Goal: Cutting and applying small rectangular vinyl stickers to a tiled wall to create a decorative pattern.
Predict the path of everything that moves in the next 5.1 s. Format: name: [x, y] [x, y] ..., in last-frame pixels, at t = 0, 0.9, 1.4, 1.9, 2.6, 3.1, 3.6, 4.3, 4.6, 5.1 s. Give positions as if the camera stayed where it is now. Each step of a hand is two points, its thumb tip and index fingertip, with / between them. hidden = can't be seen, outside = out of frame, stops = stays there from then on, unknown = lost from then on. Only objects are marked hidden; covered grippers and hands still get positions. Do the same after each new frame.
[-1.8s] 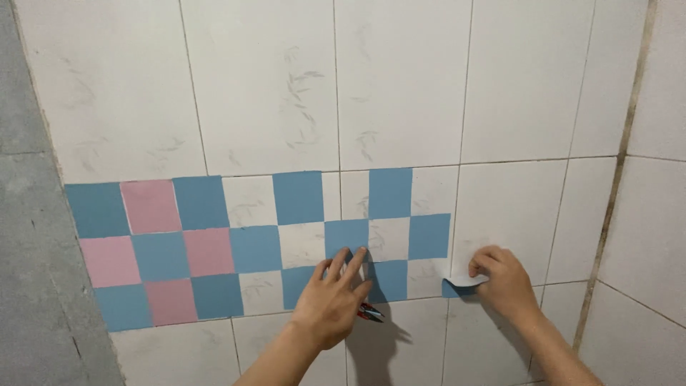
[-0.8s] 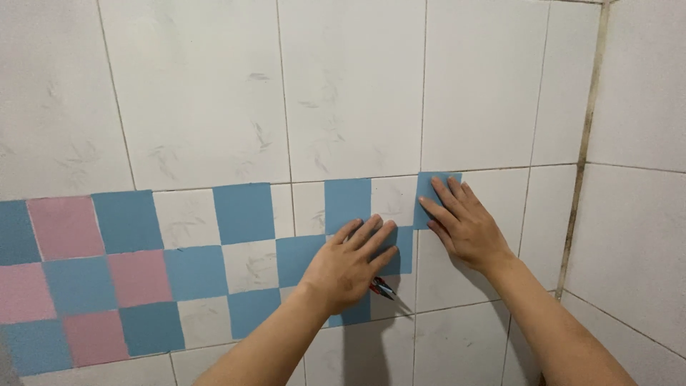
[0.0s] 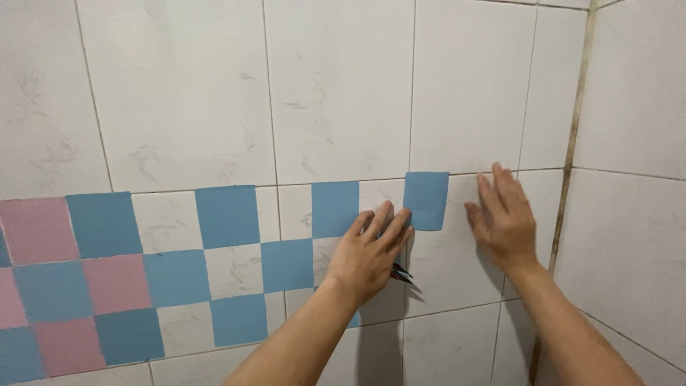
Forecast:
blue rectangular vinyl sticker: [426, 200] [433, 206] outside outside outside outside outside outside outside outside
red thread snips: [402, 274] [412, 276] outside outside outside outside outside outside outside outside
left hand: [386, 259]/[407, 230] [394, 255]/[409, 237] outside/[212, 383] outside outside outside outside outside outside outside
right hand: [466, 202]/[480, 172] [426, 211]/[459, 204] outside outside outside outside outside outside outside outside

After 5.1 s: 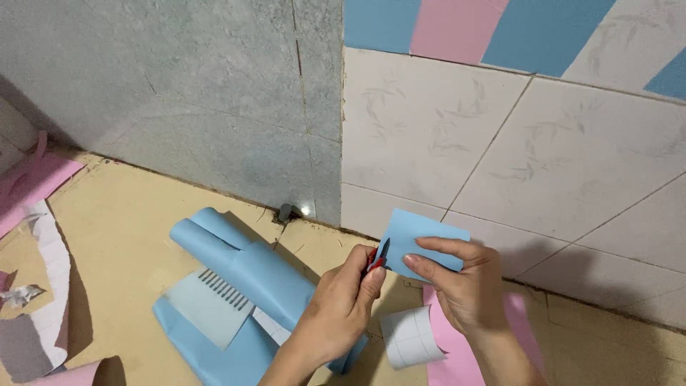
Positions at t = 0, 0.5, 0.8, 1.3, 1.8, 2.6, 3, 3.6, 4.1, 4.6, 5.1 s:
blue rectangular vinyl sticker: [422, 247] [418, 250] [415, 254] [411, 257] [409, 262] [399, 257] [419, 256] [446, 237] [443, 239] stops
red thread snips: [377, 259] [376, 258] [375, 256] [375, 255] [373, 252] [330, 250] [344, 253] [378, 266] stops
left hand: [380, 270]/[379, 274] [381, 268]/[380, 275] [380, 266]/[380, 273] [378, 264]/[379, 273] [375, 261]/[376, 267] [366, 263]/[364, 261] [379, 268]/[378, 253] [384, 272]/[377, 289] stops
right hand: [415, 266]/[418, 245] [408, 272]/[410, 251] [404, 274]/[406, 255] [400, 276]/[402, 259] [398, 281]/[398, 264] [407, 267]/[422, 202] [418, 261]/[418, 249] [451, 238]/[453, 231] [445, 238]/[447, 234] stops

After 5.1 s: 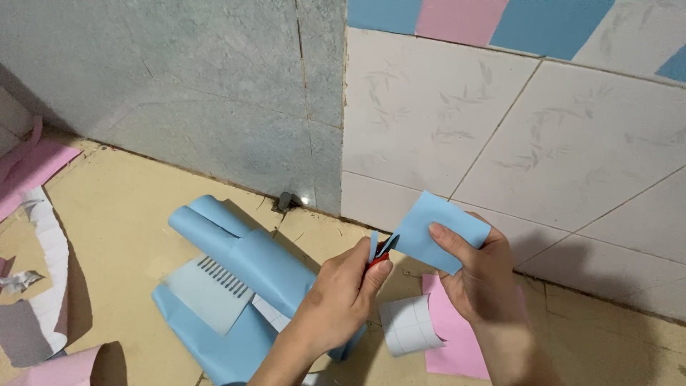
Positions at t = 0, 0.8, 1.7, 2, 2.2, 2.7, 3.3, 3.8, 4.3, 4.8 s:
blue rectangular vinyl sticker: [439, 234] [432, 238] [424, 243] [419, 247] [419, 248] [414, 251] [412, 252] [410, 252] [403, 256] [394, 267]
red thread snips: [381, 254] [377, 250] [375, 248] [374, 246] [373, 246] [371, 242] [370, 241] [356, 234] [327, 240] [327, 244]
left hand: [387, 262]/[375, 278] [385, 258]/[375, 271] [382, 257]/[374, 264] [380, 256]/[373, 263] [379, 256]/[376, 262] [377, 253]/[373, 262] [375, 249]/[370, 264] [367, 243]/[368, 246] [365, 250]/[362, 255] [366, 255]/[361, 251]
right hand: [442, 232]/[447, 229] [429, 240]/[434, 236] [417, 244]/[429, 246] [411, 248]/[417, 245] [410, 249]/[416, 247] [402, 256]/[403, 243] [401, 255]/[402, 243] [402, 256]/[402, 243] [415, 256]/[408, 256] [409, 274]/[394, 257]

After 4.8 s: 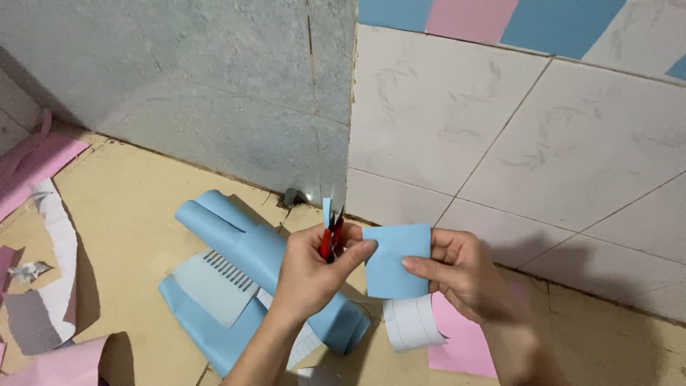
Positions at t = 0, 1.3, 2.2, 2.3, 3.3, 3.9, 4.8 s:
blue rectangular vinyl sticker: [398, 261] [431, 244] [404, 269] [407, 272] [423, 262] [420, 264] [449, 253]
red thread snips: [331, 236] [318, 232] [343, 251] [349, 254] [393, 242] [391, 243] [319, 258]
left hand: [370, 248]/[365, 244] [351, 249]/[349, 254] [381, 256]/[371, 266] [386, 261]/[377, 266] [396, 257]/[398, 232] [393, 253]/[396, 243] [323, 298]/[313, 280]
right hand: [413, 267]/[397, 250] [438, 273]/[452, 267] [439, 316]/[404, 224] [426, 293]/[406, 227] [418, 251]/[419, 237] [415, 253]/[415, 239] [464, 231]/[448, 216]

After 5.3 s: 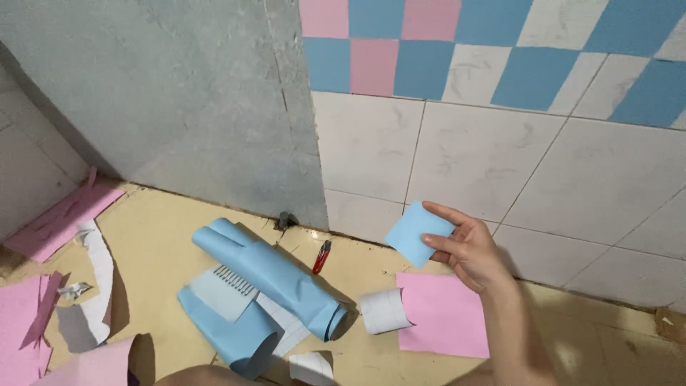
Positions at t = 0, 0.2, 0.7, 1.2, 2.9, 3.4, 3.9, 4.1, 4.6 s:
blue rectangular vinyl sticker: [419, 234] [422, 224] [425, 226] [587, 137] [531, 120] [536, 114] [537, 142] [540, 168] [489, 191]
right hand: [425, 242]/[429, 207] [428, 236]/[440, 191] [435, 237]/[437, 224] [596, 141]/[619, 122] [543, 137]/[538, 81] [572, 142]/[556, 75] [550, 193]/[589, 91] [545, 224]/[584, 123] [477, 200]/[476, 155]

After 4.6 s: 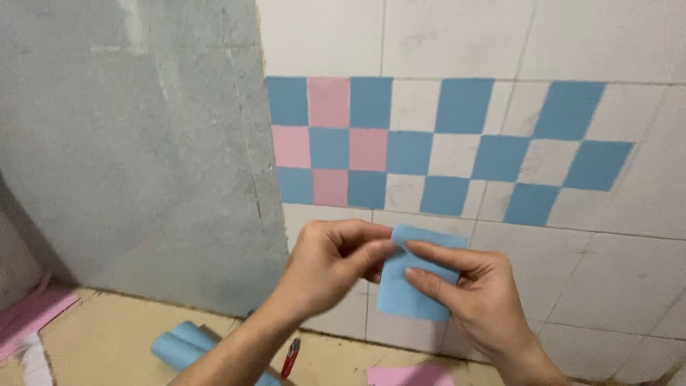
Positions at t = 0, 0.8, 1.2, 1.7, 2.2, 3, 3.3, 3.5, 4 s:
blue rectangular vinyl sticker: [421, 272] [353, 348] [315, 358] [336, 333] [348, 318] [347, 321] [346, 323] stops
red thread snips: [290, 358] [307, 363] [267, 371] [283, 347] [316, 359] [318, 354] stops
left hand: [387, 252]/[392, 244] [295, 371]/[296, 362] [273, 355]/[277, 359] [313, 348]/[288, 344] [309, 361]/[300, 371] [313, 354]/[302, 367] stops
right hand: [415, 280]/[412, 247] [343, 356]/[345, 338] [300, 368]/[307, 347] [321, 355]/[330, 331] [338, 336]/[341, 318] [333, 344]/[336, 327] [333, 345]/[336, 328] stops

